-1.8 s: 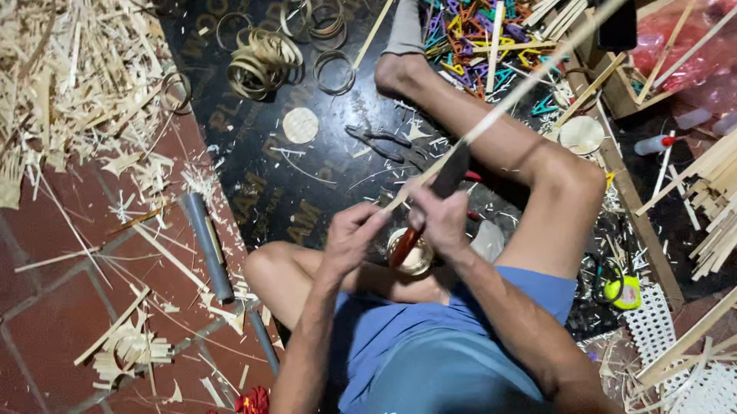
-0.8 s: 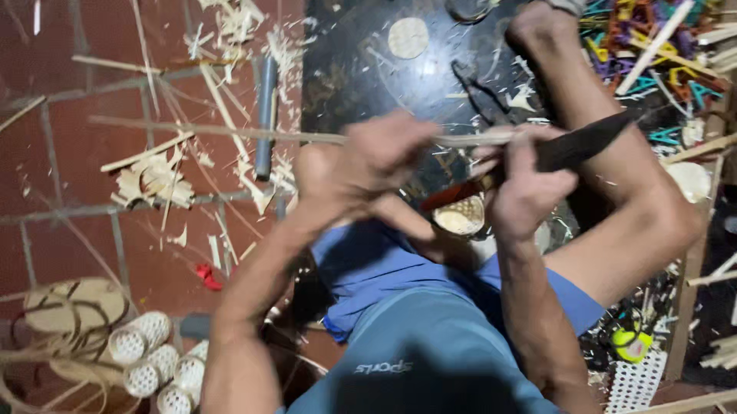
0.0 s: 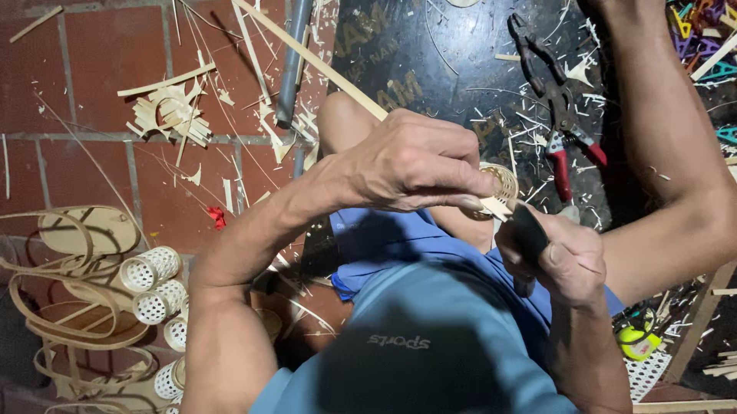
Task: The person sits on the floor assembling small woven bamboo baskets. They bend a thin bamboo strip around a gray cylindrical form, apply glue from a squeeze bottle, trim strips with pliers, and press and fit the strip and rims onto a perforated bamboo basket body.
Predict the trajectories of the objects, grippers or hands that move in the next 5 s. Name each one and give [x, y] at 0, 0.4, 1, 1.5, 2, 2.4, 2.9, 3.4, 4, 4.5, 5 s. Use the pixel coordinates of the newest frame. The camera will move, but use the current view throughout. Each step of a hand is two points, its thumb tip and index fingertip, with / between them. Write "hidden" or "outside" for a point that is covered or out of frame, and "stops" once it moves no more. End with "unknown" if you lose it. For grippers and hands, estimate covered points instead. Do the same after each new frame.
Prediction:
red-handled knife: [527, 233] [520, 247] [514, 264] [510, 235] [555, 246] [497, 222] [491, 205] [481, 216] [482, 201] [446, 213] [453, 121]
long thin bamboo strip: [363, 100] [365, 102] [366, 118] [386, 158] [506, 191] [540, 180] [579, 132] [609, 135] [586, 82] [448, 39] [439, 9]
split bamboo strip: hidden hidden hidden hidden hidden hidden hidden hidden hidden [429, 63] [364, 49]
left hand: [477, 209]/[490, 188] [474, 218]/[488, 198] [471, 237]/[484, 221] [467, 204]/[491, 178] [456, 174]/[481, 142] [460, 157]/[483, 133] [447, 129]/[465, 106] [449, 136]/[465, 115] [445, 130]/[447, 99] outside outside
right hand: [554, 252]/[504, 213] [547, 270]/[511, 220] [535, 288]/[502, 240] [553, 277]/[504, 226] [585, 225]/[525, 191] [553, 184]/[502, 188] [547, 165]/[500, 146] [519, 159]/[481, 129] [490, 140]/[466, 123] [441, 132]/[439, 151] [430, 92]/[429, 93]

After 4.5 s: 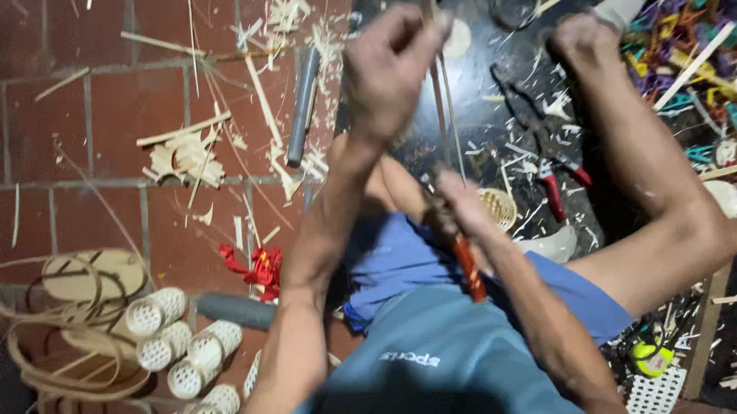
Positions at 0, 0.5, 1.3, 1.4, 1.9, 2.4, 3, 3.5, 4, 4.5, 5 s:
red-handled knife: [454, 233] [454, 147] [442, 104] [433, 101] [443, 111] stops
long thin bamboo strip: [446, 80] [434, 57] [387, 64] [392, 68] [527, 101] [532, 115] [571, 150] [577, 164] [586, 157] [577, 188] [578, 206]
split bamboo strip: [438, 98] [362, 87] [311, 77] stops
gray pipe form with bamboo slat: [303, 106] [303, 106] [303, 106] [303, 106] [306, 81] [312, 90] [414, 128] [430, 130] [444, 150] [448, 155] [447, 173]
left hand: [445, 30]/[438, 44] [376, 36]/[375, 47] [401, 136]/[411, 144] [397, 134]/[405, 145] [334, 91]/[311, 83] [329, 88]/[335, 80] [422, 152]/[445, 135] [438, 153]/[450, 128] [452, 158]/[459, 137] [450, 161]/[472, 147] [454, 168]/[474, 167]
right hand: [442, 161]/[441, 178] [431, 125]/[429, 127] [421, 96]/[442, 69] [419, 98]/[433, 75] [474, 101]/[470, 102] [523, 111]/[518, 120] [549, 140]/[543, 142] [553, 147]/[543, 153] [598, 147]/[595, 151] [557, 178]/[559, 174] [554, 194]/[558, 189]

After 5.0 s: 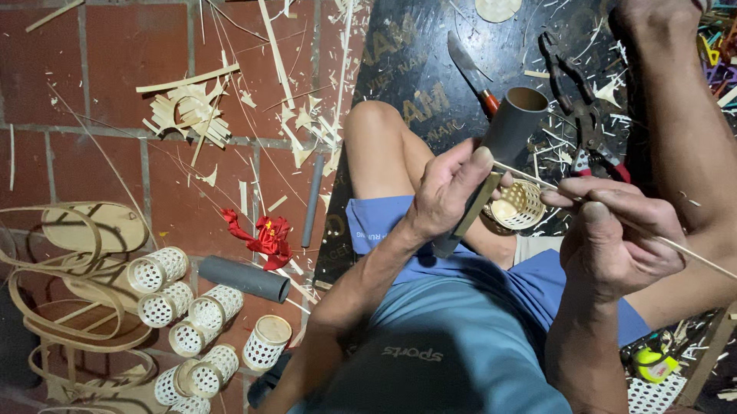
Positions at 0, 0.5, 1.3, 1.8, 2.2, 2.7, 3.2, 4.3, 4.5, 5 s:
long thin bamboo strip: [622, 217] [617, 224] [566, 60] outside [392, 27] [520, 37] [638, 46] [584, 196] [567, 173] [629, 128]
gray pipe form with bamboo slat: [487, 173] [492, 190] [464, 170] [290, 100] [288, 103] [260, 61] [361, 95] [482, 168] [490, 189] [451, 141]
left hand: [483, 158]/[505, 157] [469, 174]/[513, 168] [452, 144]/[483, 157] [228, 62]/[290, 47] [219, 58]/[292, 50] outside [327, 42]/[366, 53] [465, 143]/[498, 158] [466, 167]/[512, 182] [467, 80]/[492, 96]
right hand: [597, 200]/[602, 195] [714, 248]/[709, 225] outside [590, 2]/outside outside [533, 125]/[525, 95] [725, 15]/[706, 39] [701, 230]/[690, 213] [650, 113]/[645, 88] [609, 109]/[598, 102]

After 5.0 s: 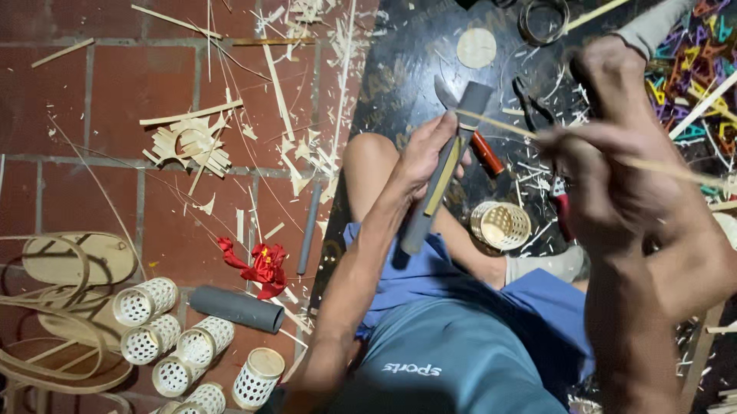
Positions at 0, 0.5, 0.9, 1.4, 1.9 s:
long thin bamboo strip: [599, 154] [497, 63] [537, 147] [630, 171] [626, 175]
gray pipe form with bamboo slat: [444, 168] [493, 222] [474, 187] [470, 181] [473, 176]
left hand: [455, 116]/[477, 130] [509, 193]/[521, 198] [473, 142]/[503, 161] [482, 133]/[504, 122] [489, 152]/[500, 129]
right hand: [581, 136]/[571, 131] [505, 91]/[499, 100] [581, 127]/[576, 110] [604, 146]/[593, 134] [561, 132]/[555, 130]

